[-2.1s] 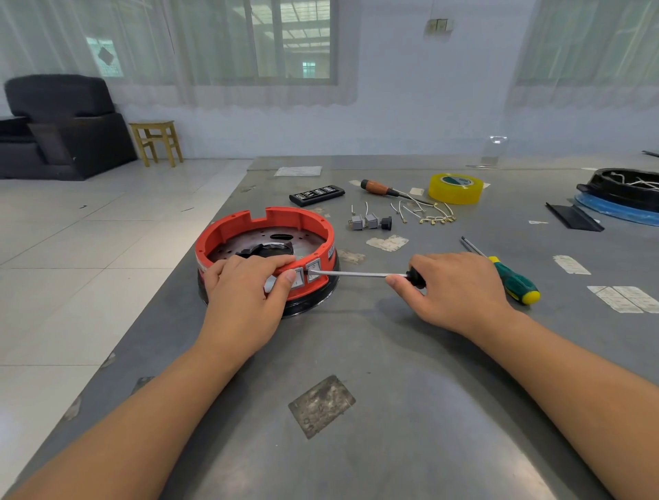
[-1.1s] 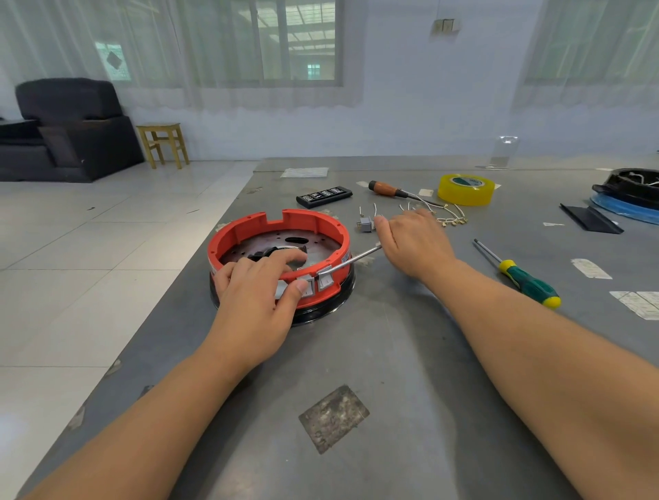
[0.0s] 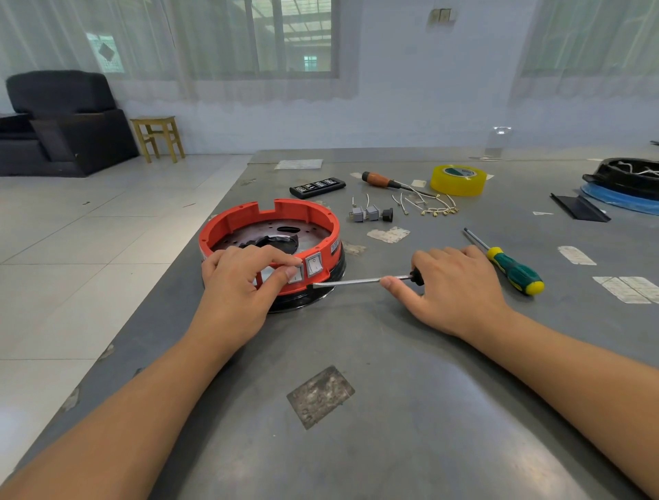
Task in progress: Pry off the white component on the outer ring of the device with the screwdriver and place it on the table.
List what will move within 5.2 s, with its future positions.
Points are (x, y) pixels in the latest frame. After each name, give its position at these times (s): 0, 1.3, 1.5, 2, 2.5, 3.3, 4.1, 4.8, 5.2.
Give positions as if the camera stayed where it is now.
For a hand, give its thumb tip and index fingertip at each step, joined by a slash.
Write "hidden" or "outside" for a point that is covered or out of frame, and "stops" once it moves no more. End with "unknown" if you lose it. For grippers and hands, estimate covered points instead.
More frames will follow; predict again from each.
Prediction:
teal and black screwdriver: (414, 276) (380, 256) (378, 254) (382, 258) (390, 262) (369, 267) (402, 259) (432, 264) (435, 262)
left hand: (288, 265)/(297, 261) (288, 263)/(296, 262) (287, 264)/(296, 263) (292, 264)/(299, 262) (285, 263)/(298, 261) (287, 262)/(296, 257) (286, 259)/(296, 259) (287, 261)/(298, 260) (288, 259)/(288, 248)
right hand: (386, 277)/(422, 281) (356, 265)/(393, 257) (355, 264)/(390, 254) (357, 268)/(395, 261) (365, 275)/(418, 262) (338, 267)/(386, 254) (380, 263)/(419, 259) (414, 255)/(435, 257) (376, 264)/(389, 235)

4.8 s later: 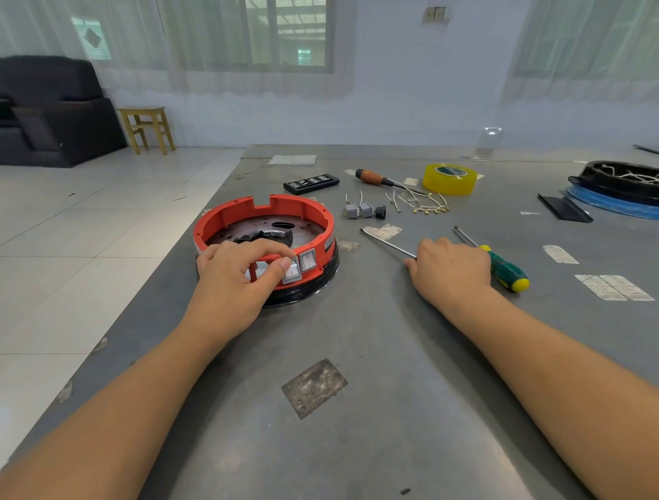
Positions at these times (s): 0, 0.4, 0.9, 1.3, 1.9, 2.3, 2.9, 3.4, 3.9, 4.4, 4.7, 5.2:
round red and black device: (266, 247) (266, 247) (263, 247) (262, 244) (263, 241) (252, 236) (251, 235) (254, 238) (259, 246) (259, 242) (259, 242) (264, 246)
teal and black screwdriver: (424, 261) (427, 258) (427, 258) (427, 258) (427, 258) (427, 258) (427, 258) (400, 241) (435, 249) (421, 259) (411, 266) (375, 258)
small white square component: (291, 271) (291, 271) (296, 275) (314, 256) (356, 210) (330, 200) (335, 209) stops
left hand: (283, 256)/(293, 255) (284, 254)/(284, 243) (291, 268)/(280, 246) (305, 273)/(308, 247) (298, 258)/(295, 244) (283, 253)/(284, 245) (282, 252)/(284, 243) (286, 248)/(286, 242) (276, 253)/(282, 243) (272, 247)/(279, 235) (271, 246)/(283, 235) (259, 248)/(281, 240)
right hand: (406, 252)/(427, 255) (370, 260)/(383, 232) (290, 283)/(291, 259) (317, 267)/(324, 247) (353, 219)/(357, 204) (333, 202)/(334, 192) (334, 212)/(336, 197) (396, 252)/(416, 253) (406, 244)/(411, 250) (386, 260)/(383, 265) (381, 263)/(380, 268) (374, 251)/(370, 256)

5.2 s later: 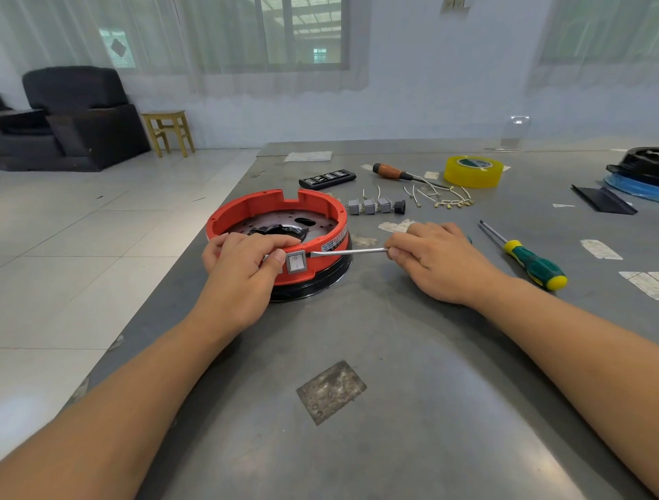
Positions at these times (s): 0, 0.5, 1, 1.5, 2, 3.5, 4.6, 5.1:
teal and black screwdriver: (399, 249) (376, 233) (388, 241) (394, 246) (397, 253) (394, 239) (460, 249) (474, 256)
left hand: (273, 244)/(295, 235) (280, 243)/(308, 235) (298, 250)/(312, 255) (300, 257)/(312, 255) (300, 256)/(313, 258) (303, 253)/(316, 248) (306, 249)/(314, 249) (305, 251)/(300, 231)
right hand: (394, 247)/(389, 253) (366, 234)/(390, 241) (375, 241)/(407, 251) (377, 249)/(412, 259) (376, 253)/(412, 264) (365, 249)/(402, 250) (472, 251)/(465, 248) (333, 292)/(331, 246)

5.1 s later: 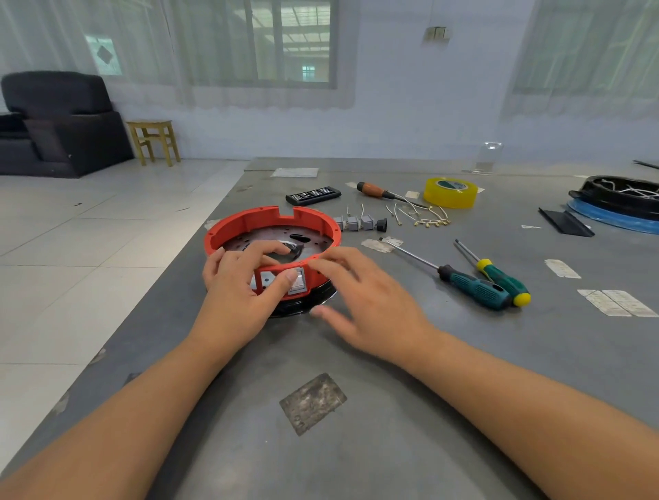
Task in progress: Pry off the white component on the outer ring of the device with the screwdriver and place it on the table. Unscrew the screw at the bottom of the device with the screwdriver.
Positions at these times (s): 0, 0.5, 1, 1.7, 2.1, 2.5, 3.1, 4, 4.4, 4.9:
round red and black device: (272, 258) (270, 256) (257, 252) (247, 245) (242, 240) (245, 247) (289, 233) (263, 202) (265, 213) (301, 196)
small white square component: (297, 280) (299, 281) (360, 259) (315, 213) (319, 222) (314, 213) hidden hidden hidden hidden
left hand: (291, 267)/(286, 248) (293, 282)/(287, 258) (281, 267)/(279, 267) (278, 265)/(275, 267) (273, 266)/(276, 262) (273, 269)/(269, 269) (296, 293)/(287, 285) (258, 256)/(230, 237) (227, 255)/(229, 242) (298, 253)/(279, 237)
right hand: (317, 306)/(315, 262) (295, 291)/(297, 266) (350, 268)/(353, 249) (313, 216)/(317, 211) (313, 223)/(319, 218) (318, 231)/(305, 224) (349, 233)/(336, 236) (333, 236)/(340, 229) (328, 261)/(327, 242) (345, 254)/(349, 234)

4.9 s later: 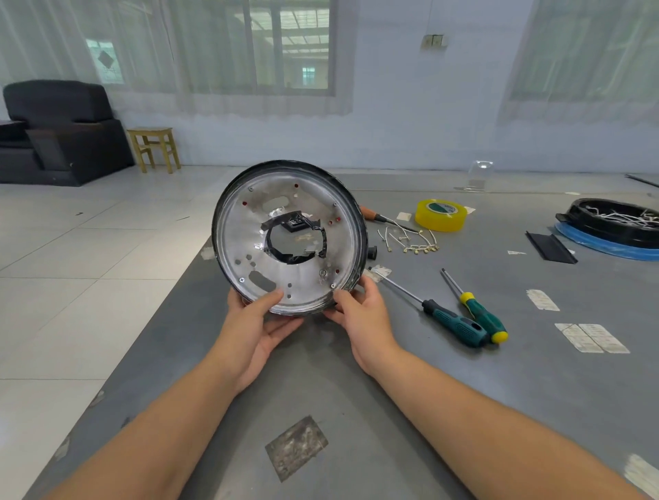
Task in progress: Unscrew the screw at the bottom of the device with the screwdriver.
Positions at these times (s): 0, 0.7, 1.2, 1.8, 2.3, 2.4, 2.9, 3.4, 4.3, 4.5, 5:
round red and black device: (289, 238) (286, 243) (288, 244) (296, 246) (295, 247) (294, 247) (287, 246) (298, 244) (251, 228) (259, 228) (239, 230)
teal and black screwdriver: (431, 308) (421, 299) (484, 280) (478, 285) (497, 302) stops
green and yellow screwdriver: (475, 307) (475, 307) (475, 307) (475, 307) (479, 309) (477, 309) (447, 283) (363, 303) (360, 283) (353, 286) (340, 293)
left hand: (287, 294)/(269, 276) (277, 306)/(264, 289) (278, 307)/(264, 287) (284, 309)/(268, 283) (282, 310)/(268, 285) (282, 309)/(268, 285) (280, 307)/(262, 285) (277, 286)/(269, 284) (256, 285)/(247, 274) (257, 283)/(247, 271) (246, 286)/(234, 276)
right hand: (332, 293)/(336, 272) (421, 306)/(413, 298) (489, 288)/(482, 281) (463, 294)/(477, 294) (465, 289)/(472, 294) (464, 289)/(471, 295) (430, 261)/(433, 277) (339, 290)/(349, 286) (345, 283)/(356, 249) (344, 308)/(349, 272) (348, 305)/(352, 277)

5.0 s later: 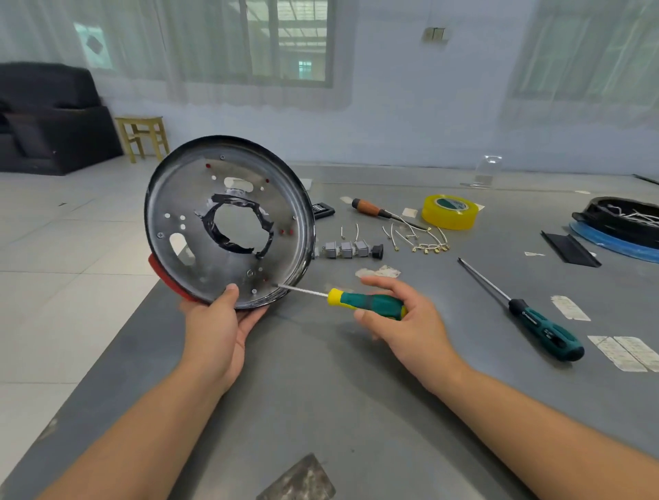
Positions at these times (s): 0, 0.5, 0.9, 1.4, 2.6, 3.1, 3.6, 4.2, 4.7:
round red and black device: (230, 223) (248, 224) (250, 224) (256, 226) (263, 228) stops
green and yellow screwdriver: (348, 299) (346, 297) (343, 299) (338, 302) (333, 308) (331, 301) stops
left hand: (237, 289)/(223, 276) (244, 289)/(227, 274) (245, 288)/(228, 274) (244, 286)/(221, 276) (244, 285)/(222, 277) (244, 286)/(225, 279) stops
right hand: (357, 313)/(362, 281) (370, 304)/(370, 289) (366, 307)/(367, 292) (364, 294)/(362, 293) (360, 318)/(344, 291) (351, 303)/(362, 277) (364, 281)/(361, 253) (353, 292)/(364, 259) (356, 314)/(361, 271)

